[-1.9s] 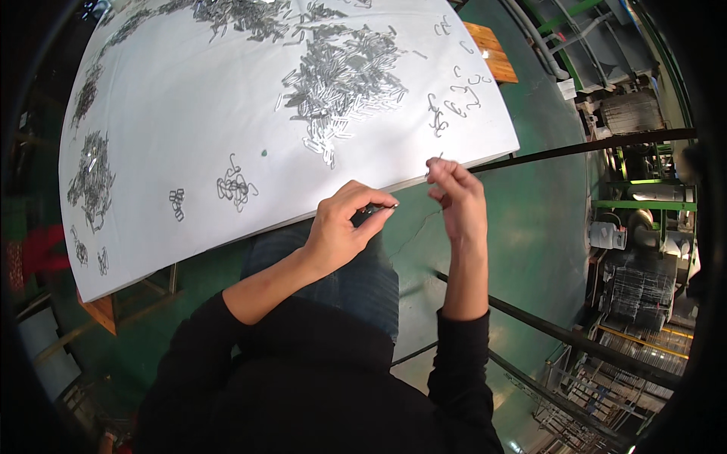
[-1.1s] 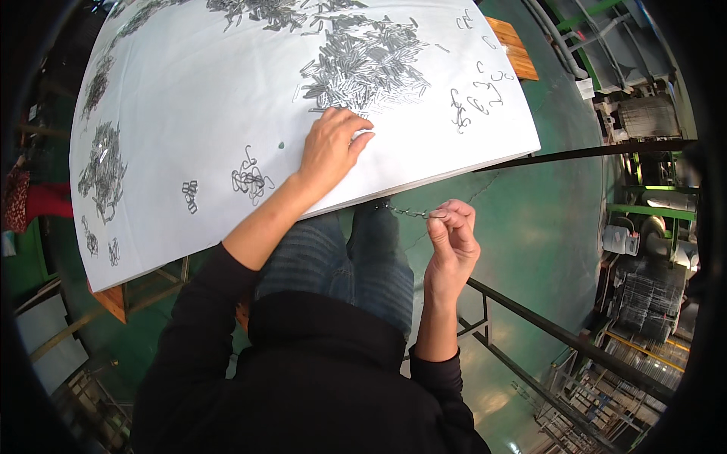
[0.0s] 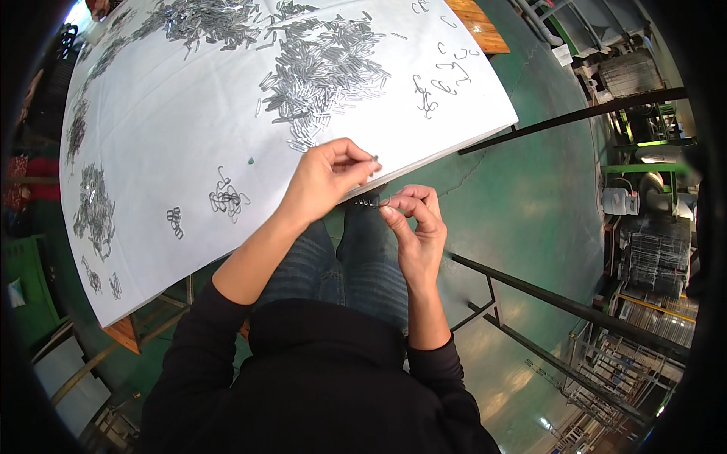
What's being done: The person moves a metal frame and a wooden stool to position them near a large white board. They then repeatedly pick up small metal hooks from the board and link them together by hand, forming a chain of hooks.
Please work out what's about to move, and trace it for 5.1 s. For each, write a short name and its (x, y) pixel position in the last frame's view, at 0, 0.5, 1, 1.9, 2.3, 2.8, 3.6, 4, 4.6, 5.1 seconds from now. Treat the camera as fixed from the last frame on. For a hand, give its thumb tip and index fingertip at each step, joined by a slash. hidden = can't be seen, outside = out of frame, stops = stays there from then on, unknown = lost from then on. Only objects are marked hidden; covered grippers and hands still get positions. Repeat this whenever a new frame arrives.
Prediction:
short chain of metal hooks: (370, 203) (373, 204) (393, 198) (381, 211) (383, 208) (383, 218) (352, 223) (374, 221) (377, 220) (378, 215)
left hand: (372, 167)/(371, 166) (382, 189)/(386, 183) (386, 202)/(393, 192) (379, 214)/(386, 204) (378, 214)/(386, 200) (367, 216)/(365, 187) (353, 183)/(352, 172) (370, 216)/(371, 208) (370, 215)/(372, 209) (375, 223)/(375, 215)
right hand: (381, 209)/(385, 205) (376, 211)/(383, 206) (379, 212)/(387, 205) (453, 98)/(459, 100) (412, 198)/(410, 202) (405, 216)/(411, 218) (375, 226)/(379, 222) (376, 222)/(382, 222) (376, 222)/(381, 222) (425, 128)/(433, 112)

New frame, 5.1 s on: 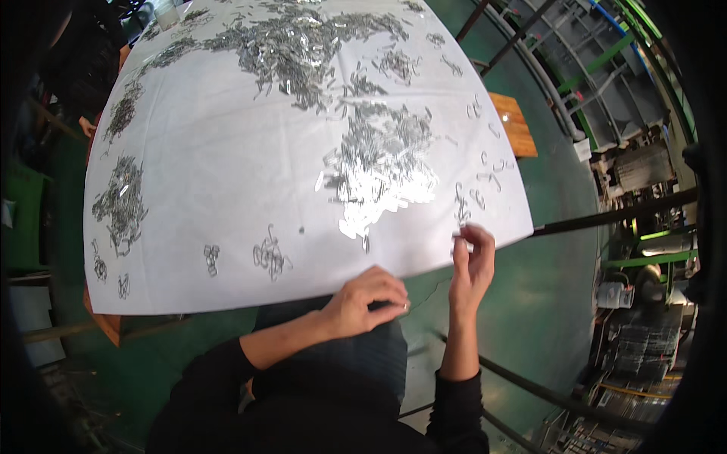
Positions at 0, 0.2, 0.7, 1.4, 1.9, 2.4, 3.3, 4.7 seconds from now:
large bunch of wire hooks: (396, 65) (396, 65) (395, 68) (399, 69) (410, 76) (401, 72) (417, 181) (420, 150)
left hand: (400, 310)/(402, 305) (396, 314)/(397, 307) (395, 324)/(399, 317) (393, 330)/(399, 323) (396, 333)/(402, 324) (391, 334)/(399, 324) (391, 319)/(396, 311) (394, 312)/(396, 306)
right hand: (459, 240)/(468, 226) (426, 129)/(438, 111) (393, 73)/(391, 64) (396, 63)/(400, 52) (411, 64)/(415, 56) (394, 80)/(396, 69) (408, 175)/(433, 152) (414, 162)/(410, 152)

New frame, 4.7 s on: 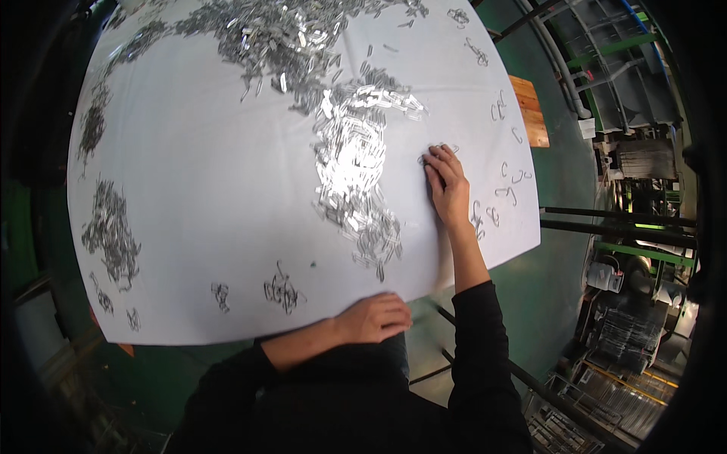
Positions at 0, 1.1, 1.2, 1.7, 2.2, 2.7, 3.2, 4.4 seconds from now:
large bunch of wire hooks: (438, 159) (424, 207) stops
pile of flat shiny metal clips: (356, 170) (339, 160) (336, 156) (335, 139) stops
small tangle of wire hooks: (283, 291) (283, 291) (283, 291) (283, 291) (283, 291) (261, 290) (241, 288) (233, 293)
right hand: (430, 169)/(427, 158) (326, 195)/(330, 155) (322, 187)/(325, 147) (259, 311)/(224, 281) (224, 304)/(199, 281) (260, 314)/(230, 290) (233, 302)/(204, 276) unknown

